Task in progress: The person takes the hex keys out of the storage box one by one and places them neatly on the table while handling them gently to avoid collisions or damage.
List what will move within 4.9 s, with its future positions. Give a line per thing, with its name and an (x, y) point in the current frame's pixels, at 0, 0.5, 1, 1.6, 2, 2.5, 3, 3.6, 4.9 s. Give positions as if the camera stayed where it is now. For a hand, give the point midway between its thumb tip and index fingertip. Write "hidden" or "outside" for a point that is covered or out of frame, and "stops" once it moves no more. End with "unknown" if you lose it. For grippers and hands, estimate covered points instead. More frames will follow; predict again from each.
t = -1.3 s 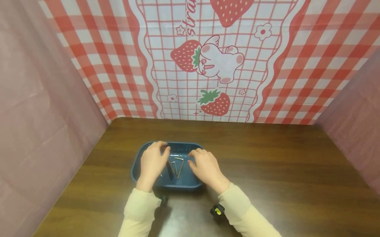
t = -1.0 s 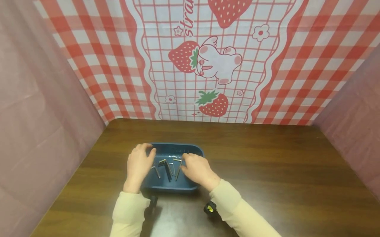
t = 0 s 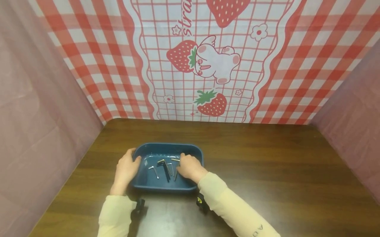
long brass-colored hex key: (178, 169) (178, 168) (179, 166) (180, 166) (181, 165) (181, 161) (186, 162) (193, 153) (216, 149)
right hand: (184, 160) (183, 161) (185, 164) (185, 163) (186, 159) (186, 157) (187, 154) (196, 147) (219, 141)

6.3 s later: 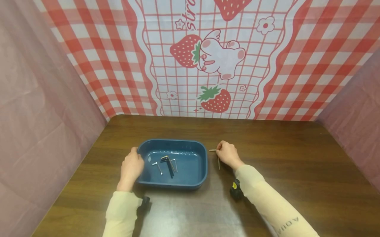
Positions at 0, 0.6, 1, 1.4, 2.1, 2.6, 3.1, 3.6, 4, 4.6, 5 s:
right hand: (221, 150) (221, 150) (220, 150) (221, 149) (218, 141) (208, 137) (194, 141) (184, 150) (181, 156) (178, 161) (179, 163)

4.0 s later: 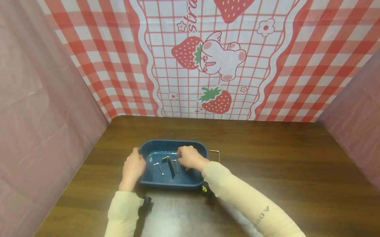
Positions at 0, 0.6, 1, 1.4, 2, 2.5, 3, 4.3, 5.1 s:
small silver hex key: (177, 165) (177, 165) (176, 166) (177, 166) (180, 168) (182, 170) (185, 168) (192, 160) (200, 155)
right hand: (183, 157) (179, 161) (180, 164) (180, 165) (180, 166) (179, 163) (181, 160) (192, 153) (199, 148)

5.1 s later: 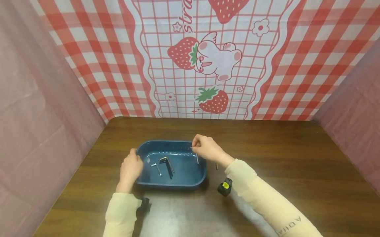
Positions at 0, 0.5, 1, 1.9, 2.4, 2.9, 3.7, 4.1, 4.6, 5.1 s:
small silver hex key: (197, 155) (201, 153) (211, 151) (224, 157) stops
right hand: (196, 148) (202, 145) (212, 144) (225, 149) (225, 150) (223, 150) (224, 151) (224, 151) (225, 150) (226, 147)

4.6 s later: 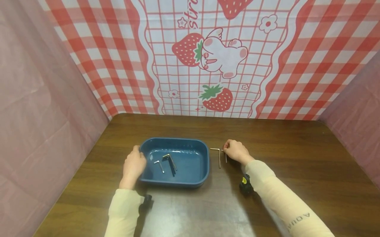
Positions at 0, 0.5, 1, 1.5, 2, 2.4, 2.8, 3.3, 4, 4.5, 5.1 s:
right hand: (228, 149) (229, 146) (226, 142) (219, 137) (212, 137) (207, 138) (200, 142) (188, 148) (180, 162) (177, 168) (179, 168)

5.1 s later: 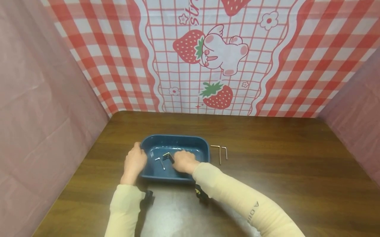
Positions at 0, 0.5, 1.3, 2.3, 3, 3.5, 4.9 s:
medium gold hex key: (172, 157) (172, 157) (174, 155) (190, 133) (214, 135) (231, 140) (234, 152)
right hand: (180, 165) (180, 165) (183, 159) (197, 143) (221, 145) (236, 149) (239, 159)

